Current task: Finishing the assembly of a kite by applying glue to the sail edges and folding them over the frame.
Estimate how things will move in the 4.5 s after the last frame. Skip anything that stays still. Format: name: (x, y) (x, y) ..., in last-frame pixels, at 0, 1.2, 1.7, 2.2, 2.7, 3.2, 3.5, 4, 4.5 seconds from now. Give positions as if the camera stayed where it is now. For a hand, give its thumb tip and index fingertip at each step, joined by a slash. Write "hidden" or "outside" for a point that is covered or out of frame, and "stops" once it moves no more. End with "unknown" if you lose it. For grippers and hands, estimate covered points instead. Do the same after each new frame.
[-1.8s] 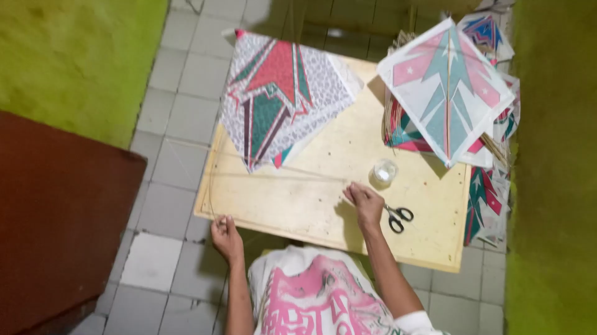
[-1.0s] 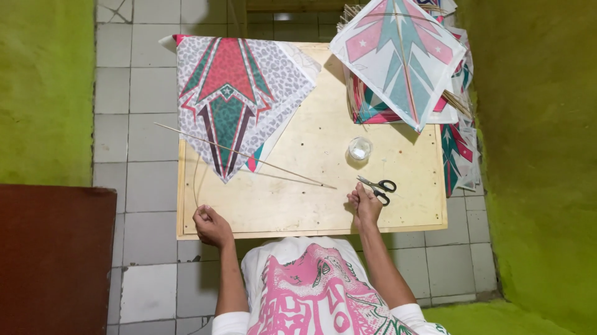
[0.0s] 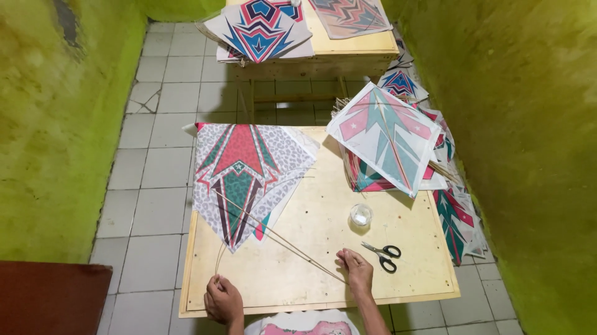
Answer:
right hand: (345, 253)/(344, 250) (326, 245)/(325, 262) (322, 247)/(315, 251) (311, 256)/(312, 250) (328, 247)/(320, 256) (316, 253)/(317, 254) (329, 250)/(333, 259) (317, 254)/(319, 257) (324, 250)/(330, 262)

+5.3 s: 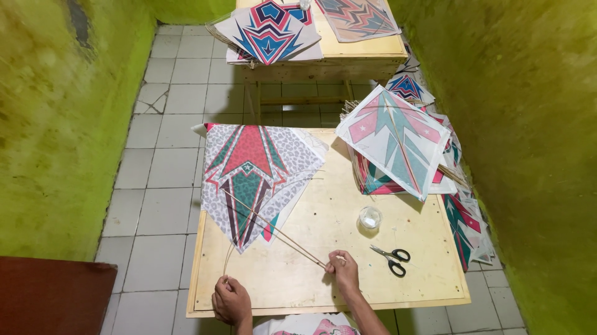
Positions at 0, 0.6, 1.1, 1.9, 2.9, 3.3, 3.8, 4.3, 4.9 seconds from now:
bamboo kite frame: (264, 221) (265, 221) (266, 222) (265, 222) (261, 225) (255, 214) (277, 203) (360, 181) (392, 182)
left hand: (228, 280)/(226, 278) (228, 280)/(226, 278) (229, 280)/(226, 278) (229, 280)/(226, 278) (214, 285)/(219, 281) (218, 279)/(226, 282) (226, 257)/(240, 261) (253, 238)/(248, 226) (268, 216)/(260, 219)
right hand: (331, 256)/(330, 255) (329, 255)/(322, 258) (332, 255)/(329, 259) (330, 259)/(327, 255) (336, 235)/(333, 252) (316, 235)/(320, 233) (319, 244)/(314, 239) (376, 238)/(373, 231) (393, 243)/(392, 249)

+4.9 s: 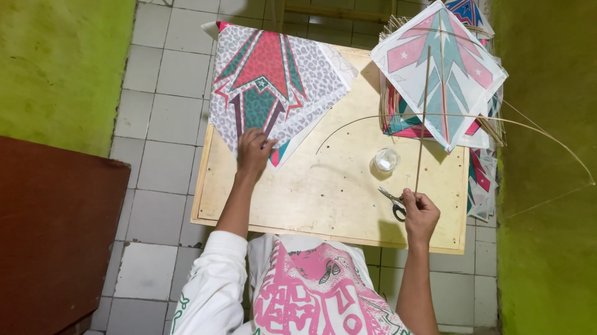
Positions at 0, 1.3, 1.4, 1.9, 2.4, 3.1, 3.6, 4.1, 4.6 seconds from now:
bamboo kite frame: (424, 126) (397, 141) (396, 141) (410, 154) (424, 154) (409, 136) (410, 138) (421, 136) (426, 145)
leopard-print kite sail with red and green design: (268, 90) (268, 90) (268, 90) (268, 90) (268, 90) (268, 90) (268, 89) (265, 84) (234, 46)
left hand: (277, 141)/(268, 143) (288, 138)/(291, 128) (291, 136)/(291, 129) (329, 113)/(327, 105) (351, 90)/(348, 86) (353, 93)/(349, 86) (347, 87)/(350, 80) (333, 63)/(332, 54) outside
right hand: (406, 190)/(402, 196) (389, 197)/(391, 198) (389, 198)/(392, 200) (387, 201)/(392, 212) (383, 202)/(385, 217) (382, 184)/(384, 198) (382, 185)/(385, 201) (392, 186)/(388, 192) (394, 192)/(401, 206)

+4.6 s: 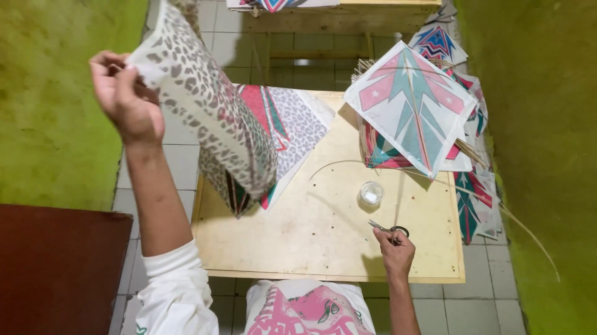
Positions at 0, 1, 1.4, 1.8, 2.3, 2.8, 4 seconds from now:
bamboo kite frame: (401, 181) (403, 189) (430, 224) (395, 203) (398, 196) (437, 203) (402, 185)
leopard-print kite sail with red and green design: (213, 112) (250, 216) (260, 232) (248, 218) (247, 239) (281, 219) (289, 204)
small clear glue jar: (371, 195) (371, 195) (371, 195) (371, 195) (394, 202) (419, 221) (416, 224)
left hand: (137, 70)/(121, 63) (144, 251)/(187, 235) (211, 215)/(216, 216) (214, 219)/(207, 210) (224, 224)/(220, 211) (271, 216)/(281, 214) (222, 203)/(226, 198)
right hand: (377, 230)/(385, 245) (384, 237)/(389, 240) (400, 240)/(392, 244) (371, 215)/(394, 195) (386, 212)/(415, 184) (423, 228)/(457, 211) (423, 218)/(421, 212)

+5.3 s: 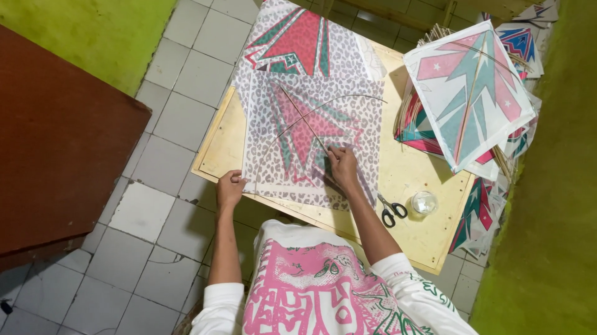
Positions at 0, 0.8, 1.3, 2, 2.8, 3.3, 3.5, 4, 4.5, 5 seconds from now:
right hand: (328, 153)/(331, 146) (338, 166)/(341, 160) (333, 161)/(337, 161) (329, 156)/(331, 155) stops

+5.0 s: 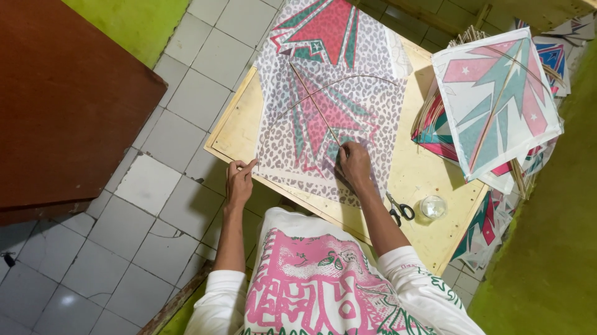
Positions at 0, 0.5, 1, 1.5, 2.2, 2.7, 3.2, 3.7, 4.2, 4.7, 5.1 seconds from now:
bamboo kite frame: (320, 114) (331, 125) stops
left hand: (249, 172)/(257, 160) (283, 150)/(286, 141) (304, 142)/(305, 134) (304, 134)/(301, 112) (304, 134)/(301, 115) (304, 134)/(301, 115) (303, 137)/(292, 115) (258, 110)/(251, 100) (263, 150)/(258, 143) stops
right hand: (341, 148)/(342, 147) (420, 177)/(419, 177) (390, 212)/(393, 213) (371, 197)/(374, 195) (370, 199)/(372, 197) (370, 199)/(371, 197) (371, 200)/(371, 197) (391, 199)/(393, 204) (354, 175)/(356, 170) stops

